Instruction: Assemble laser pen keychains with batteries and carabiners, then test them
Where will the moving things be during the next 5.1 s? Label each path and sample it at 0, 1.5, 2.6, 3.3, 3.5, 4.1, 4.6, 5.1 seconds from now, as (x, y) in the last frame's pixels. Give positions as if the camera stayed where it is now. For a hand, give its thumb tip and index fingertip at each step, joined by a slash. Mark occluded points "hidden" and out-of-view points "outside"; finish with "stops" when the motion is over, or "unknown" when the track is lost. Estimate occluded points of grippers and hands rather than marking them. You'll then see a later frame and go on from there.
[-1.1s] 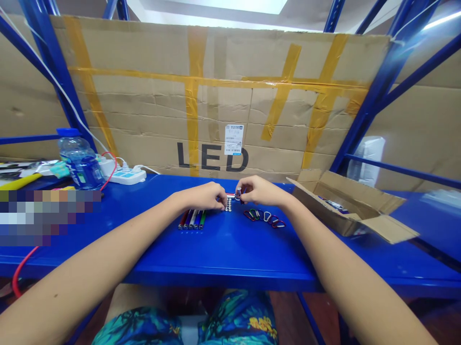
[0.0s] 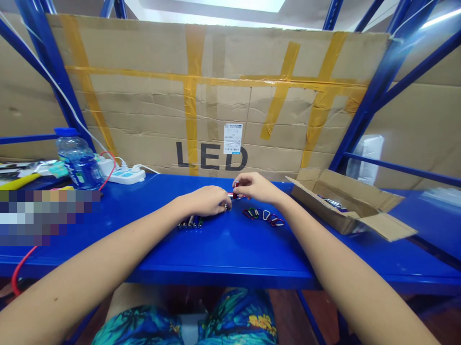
left hand: (224, 208)/(229, 211) (217, 210)/(220, 214) (227, 190)/(230, 192) (220, 209)/(222, 209) (231, 187)/(233, 187) (230, 186)/(234, 186) (226, 210)/(229, 214) (222, 212)/(223, 216)
right hand: (235, 191)/(235, 189) (236, 200)/(233, 199) (236, 194)/(232, 193) stops

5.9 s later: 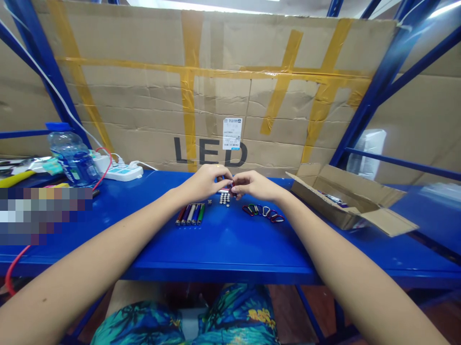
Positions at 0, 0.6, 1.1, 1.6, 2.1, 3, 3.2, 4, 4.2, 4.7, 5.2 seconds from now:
red laser pen: (233, 184) (216, 169) (212, 167) (212, 167) (212, 163) (212, 157) (212, 162) (225, 178) (225, 179) (227, 181) (230, 183)
silver pen end cap: (210, 202) (210, 202) (210, 202) (210, 202) (210, 202) (210, 202) (214, 198) (232, 177) (230, 178) (232, 180) (233, 182)
left hand: (231, 181)/(232, 183) (216, 159)/(212, 158) (213, 156)/(208, 155) (212, 157)/(208, 156) (207, 157)/(208, 156) (215, 157)/(214, 155) (216, 160)/(216, 159) (229, 180)/(231, 180) (228, 180)/(230, 182) (230, 184)/(231, 185) (230, 182)/(229, 187)
right hand: (232, 191)/(231, 191) (216, 191)/(215, 194) unknown

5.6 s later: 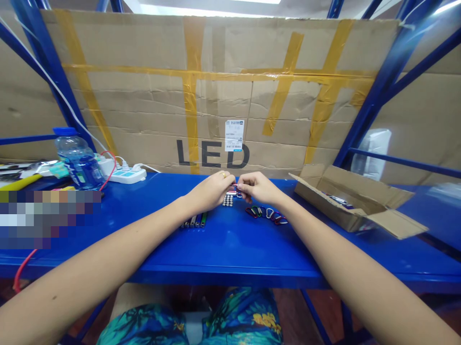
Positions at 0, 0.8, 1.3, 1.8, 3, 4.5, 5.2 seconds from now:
red laser pen: (235, 186) (235, 185) (235, 182) (236, 186) (230, 176) (231, 181) (236, 178)
red carabiner: (250, 212) (250, 212) (250, 212) (250, 212) (250, 212) (249, 194) (247, 190)
right hand: (237, 187)/(242, 192) (236, 186)/(242, 192) (238, 182)/(242, 190) (240, 188)/(246, 191) (245, 194)/(254, 200) (241, 183)/(242, 190) (241, 179)/(240, 188)

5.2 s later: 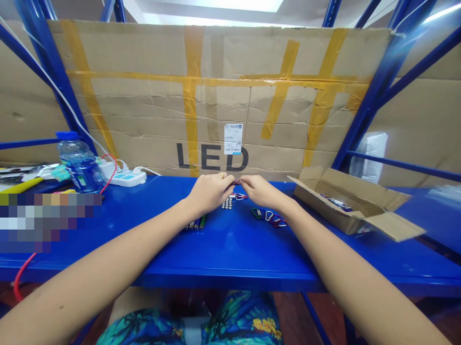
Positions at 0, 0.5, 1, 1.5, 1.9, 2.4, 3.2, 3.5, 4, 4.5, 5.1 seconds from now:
left hand: (233, 185)/(233, 184) (228, 182)/(230, 179) (208, 152)/(231, 162) (206, 153)/(226, 160) (205, 151)/(228, 162) stops

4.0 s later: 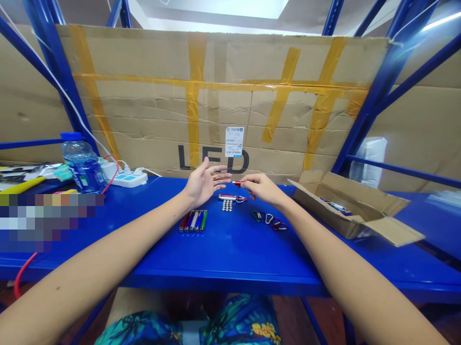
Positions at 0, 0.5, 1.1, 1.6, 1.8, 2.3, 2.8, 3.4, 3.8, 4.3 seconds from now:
red laser pen: (238, 183) (238, 184) (238, 185) (236, 185) (232, 184) (230, 182) (230, 188) (230, 193) stops
silver pen end cap: hidden hidden hidden hidden hidden (239, 182) (239, 189) (238, 194) (237, 195) hidden
red carabiner: hidden hidden hidden hidden (248, 198) (244, 188) (243, 194) stops
left hand: (209, 156)/(230, 167) (208, 156)/(228, 167) (208, 156)/(229, 167) (228, 174)/(232, 174) (234, 185)/(236, 183) (224, 182)/(227, 182) (224, 185)/(225, 186) (225, 190)/(226, 191) stops
right hand: (241, 184)/(237, 188) (241, 185)/(238, 189) (240, 186)/(238, 192) (239, 185)/(237, 191) (235, 185)/(235, 192) (242, 183)/(239, 184) (244, 187)/(239, 187) (243, 193)/(242, 194) stops

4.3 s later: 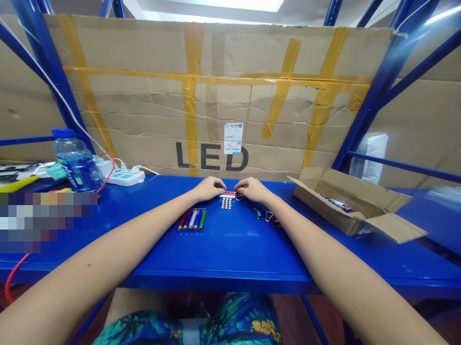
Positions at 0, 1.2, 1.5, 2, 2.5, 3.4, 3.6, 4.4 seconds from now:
green laser pen: (203, 218) (203, 218) (203, 218) (203, 218) (209, 218) (243, 198) (240, 194) (240, 190)
left hand: (224, 191)/(227, 191) (225, 188)/(229, 192) (215, 190)/(216, 192) (204, 208)/(203, 210) (205, 205)/(209, 208) (226, 206)/(229, 210) (226, 208)/(228, 213) (227, 204)/(229, 205)
right hand: (239, 190)/(233, 191) (246, 191)/(232, 192) (243, 187)/(231, 189) (219, 216)/(199, 220) (205, 219)/(207, 216) (239, 194)/(242, 196) (239, 197)/(240, 197) (241, 191)/(241, 195)

